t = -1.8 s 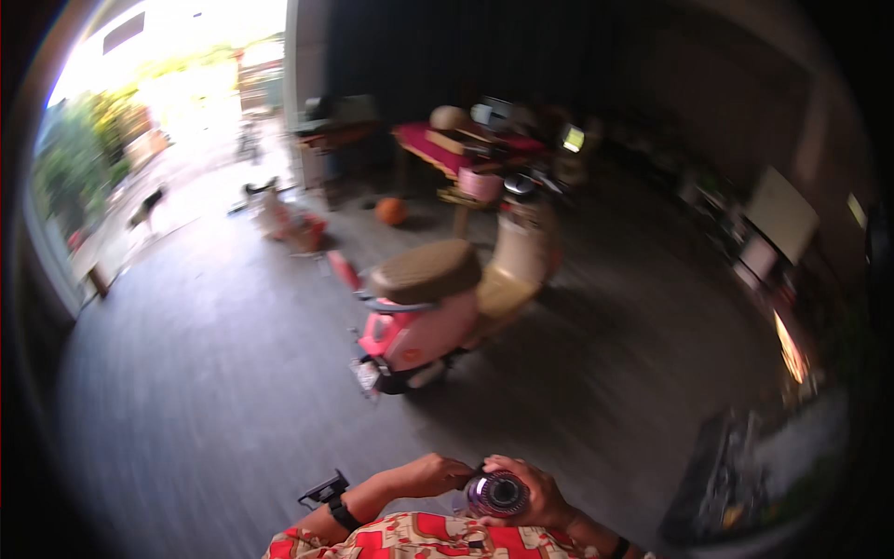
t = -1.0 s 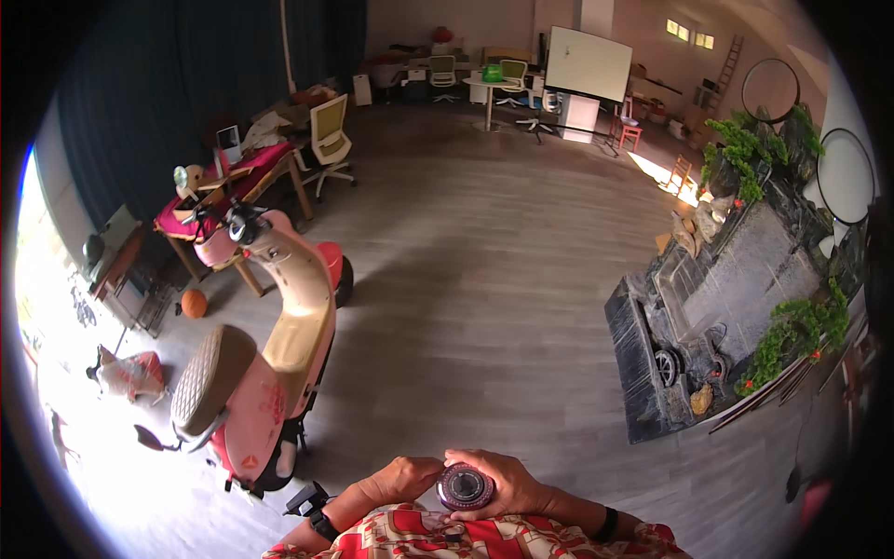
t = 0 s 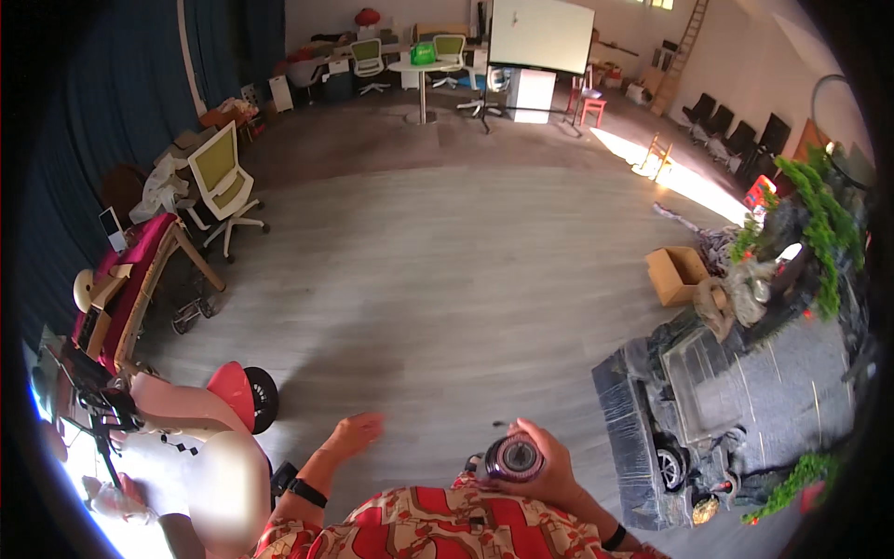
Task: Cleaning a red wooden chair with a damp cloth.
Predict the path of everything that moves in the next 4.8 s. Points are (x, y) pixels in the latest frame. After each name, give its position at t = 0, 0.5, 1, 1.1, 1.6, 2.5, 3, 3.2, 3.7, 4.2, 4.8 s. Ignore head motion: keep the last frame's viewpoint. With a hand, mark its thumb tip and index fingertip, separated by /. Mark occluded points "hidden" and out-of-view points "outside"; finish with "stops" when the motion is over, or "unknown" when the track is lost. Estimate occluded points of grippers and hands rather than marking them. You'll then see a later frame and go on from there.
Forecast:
purple metal thermos: (508, 461) (468, 220) (448, 125) (441, 113) (422, 80) (406, 65) (411, 51) (413, 49) (412, 51) (410, 57) (408, 58)
left hand: (377, 431)/(379, 424) (307, 369)/(308, 369) (442, 158)/(448, 131) (440, 148)/(444, 122) (428, 105)/(426, 92) (411, 77)/(401, 74) (413, 61)/(406, 57) (415, 58)/(408, 54) (413, 58)/(406, 55) (410, 64)/(402, 61) (409, 66)/(400, 63)
right hand: (491, 485)/(519, 421) (463, 259)/(483, 217) (443, 155)/(452, 134) (438, 139)/(443, 119) (420, 95)/(424, 81) (428, 78)/(432, 71) (458, 104)/(470, 108) (461, 96)/(469, 96) (453, 71)/(458, 68) (449, 65)/(451, 63) (430, 67)/(429, 63)

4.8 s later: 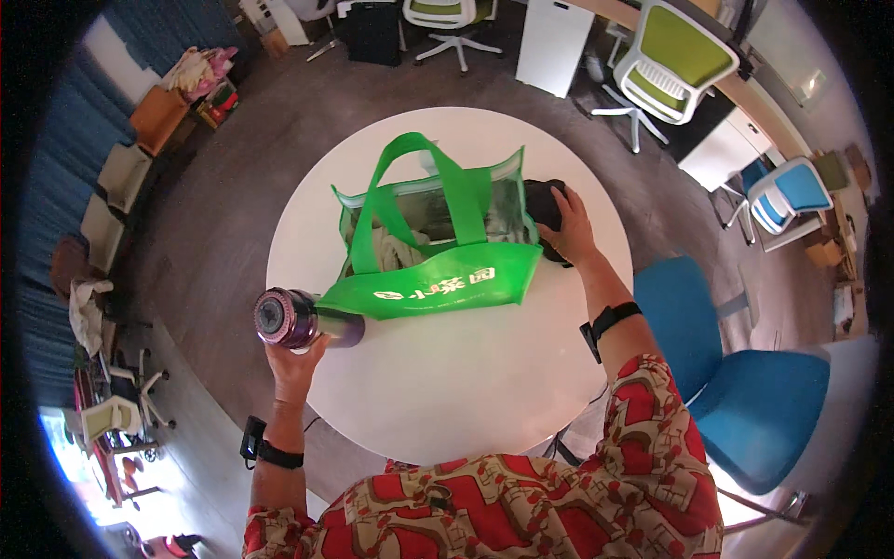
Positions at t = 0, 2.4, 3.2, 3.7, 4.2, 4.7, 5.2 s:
green and dark gray cloth: (548, 214) (435, 373) (451, 409) (328, 426) (287, 368) (311, 331) (323, 202)
left hand: (327, 337)/(284, 303) (340, 326)/(296, 285) (333, 352)/(279, 305) (340, 441)/(313, 397) (314, 399)/(303, 370) (328, 353)/(322, 323) (333, 224)/(335, 195)
right hand: (535, 228)/(554, 186) (438, 389)/(433, 362) (465, 427)/(467, 407) (340, 432)/(338, 401) (389, 407)/(402, 373) (393, 414)/(404, 382) (403, 421)/(411, 393)

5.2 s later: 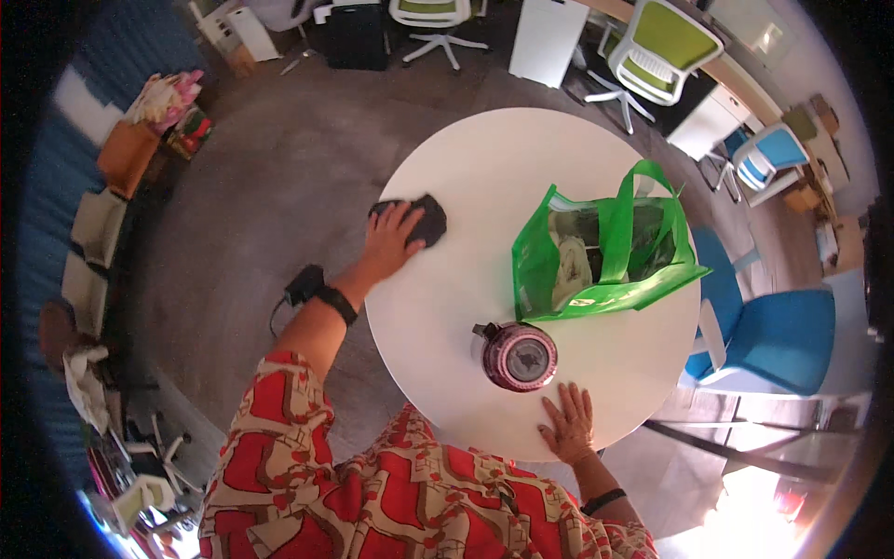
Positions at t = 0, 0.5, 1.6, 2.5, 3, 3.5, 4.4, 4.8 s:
green and dark gray cloth: (413, 221) (413, 288) (544, 424) (663, 527) (737, 468) (745, 446) (762, 501) (797, 473)
left hand: (421, 245)/(420, 211) (414, 318)/(416, 290) (529, 438)/(545, 423) (684, 509)/(681, 511) (725, 478)/(737, 465) (738, 453)/(746, 441) (772, 491)/(770, 490) (799, 471)/(800, 464)

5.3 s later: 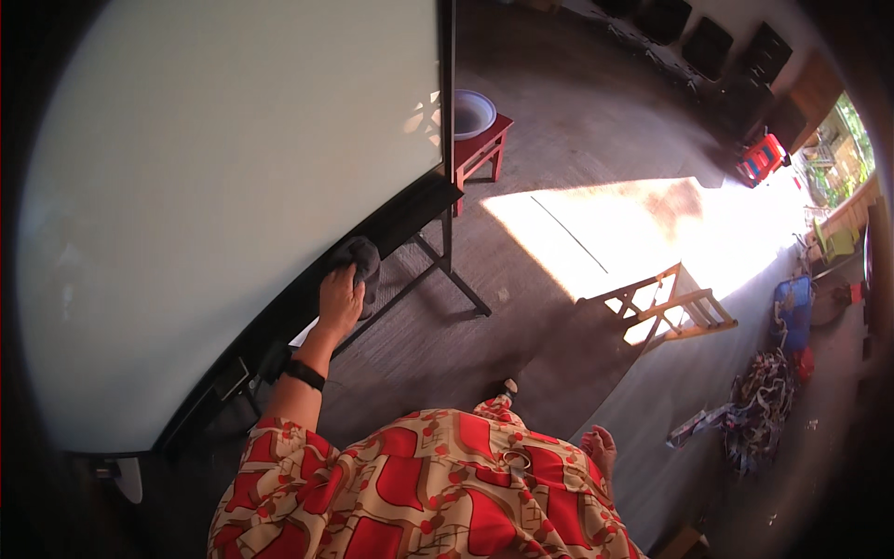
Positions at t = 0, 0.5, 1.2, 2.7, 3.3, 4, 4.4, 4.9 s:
green and dark gray cloth: (356, 268) (431, 204) (382, 252) (529, 111) (483, 109) (457, 130) (456, 136) (465, 123)
left hand: (361, 281)/(354, 264) (434, 230)/(428, 210) (394, 273)/(386, 258) (536, 131)/(517, 127) (469, 121)/(469, 133) (452, 133)/(451, 145) (458, 137)/(458, 156) (446, 132)/(451, 133)
right hand: (595, 432)/(593, 427) (653, 366)/(650, 361) (634, 316)/(630, 311) (537, 94)/(530, 99) (489, 89)/(482, 93) (470, 110)/(455, 107) (478, 130)/(450, 126) (472, 116)/(463, 118)

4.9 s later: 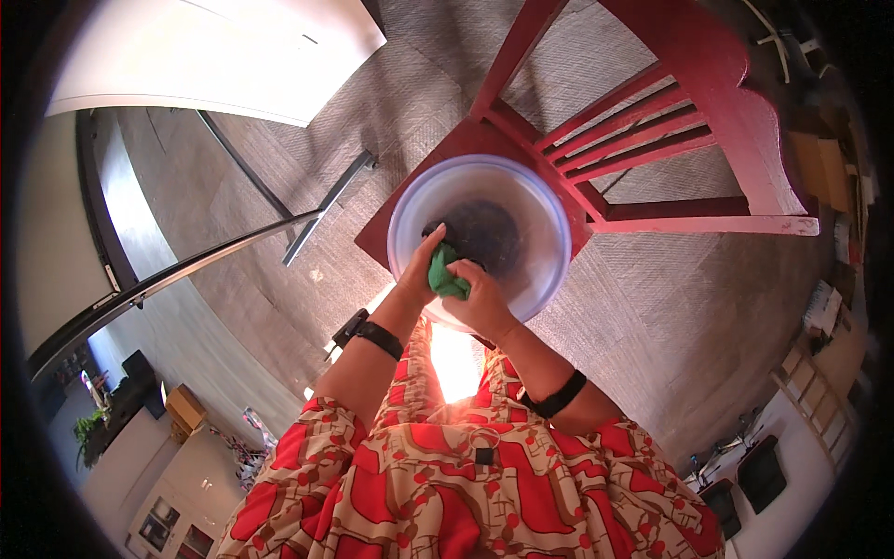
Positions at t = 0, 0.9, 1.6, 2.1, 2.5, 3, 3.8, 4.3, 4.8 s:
green and dark gray cloth: (448, 270) (474, 251) (463, 248) (464, 250) (482, 259) (470, 240) (469, 292) (488, 273) (501, 293)
left hand: (439, 225)/(462, 231) (450, 248)/(462, 241) (445, 227)/(465, 227) (454, 229)/(472, 228) (470, 238)/(474, 242) (450, 249)/(431, 229) (466, 235)/(484, 243) (460, 269)/(487, 268) (478, 303)/(516, 293)
right hand: (440, 294)/(448, 271) (493, 218)/(510, 209) (465, 259)/(469, 244) (443, 258)/(454, 252) (503, 218)/(509, 219) (503, 250)/(518, 236) (475, 361)/(481, 357) (508, 233)/(515, 218) (561, 256)/(492, 246)

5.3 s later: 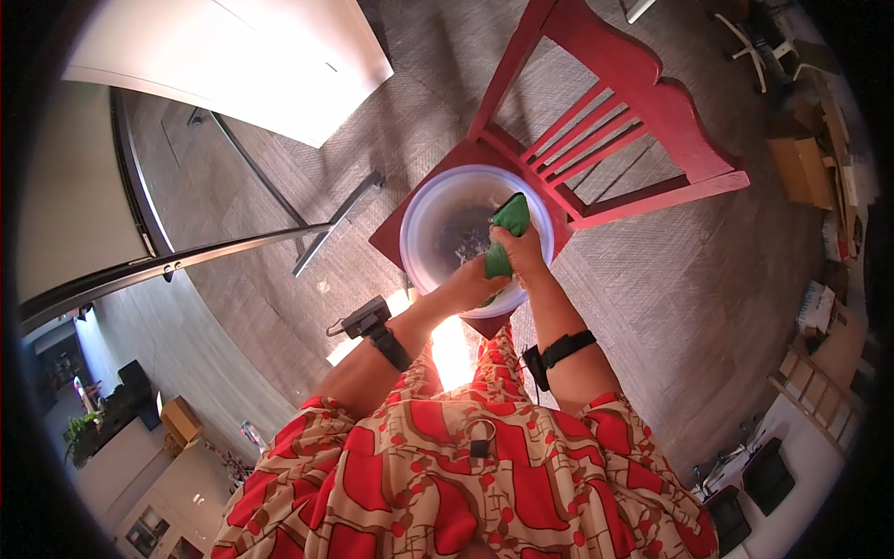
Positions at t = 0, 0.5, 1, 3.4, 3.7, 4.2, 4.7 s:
green and dark gray cloth: (506, 240) (495, 257) (492, 271) (476, 281) (463, 291) (504, 288) hidden
left hand: (509, 282)/(504, 271) (502, 266)/(504, 266) (477, 260)/(509, 268) (468, 259)/(489, 278) (474, 244)/(486, 266) (462, 229)/(487, 253) (552, 369)/(532, 356)
right hand: (493, 227)/(499, 218) (520, 208)/(513, 203) (517, 220)/(506, 217) (468, 237)/(469, 235) (434, 348)/(414, 336) (554, 253)/(545, 231) (492, 250)/(477, 244)

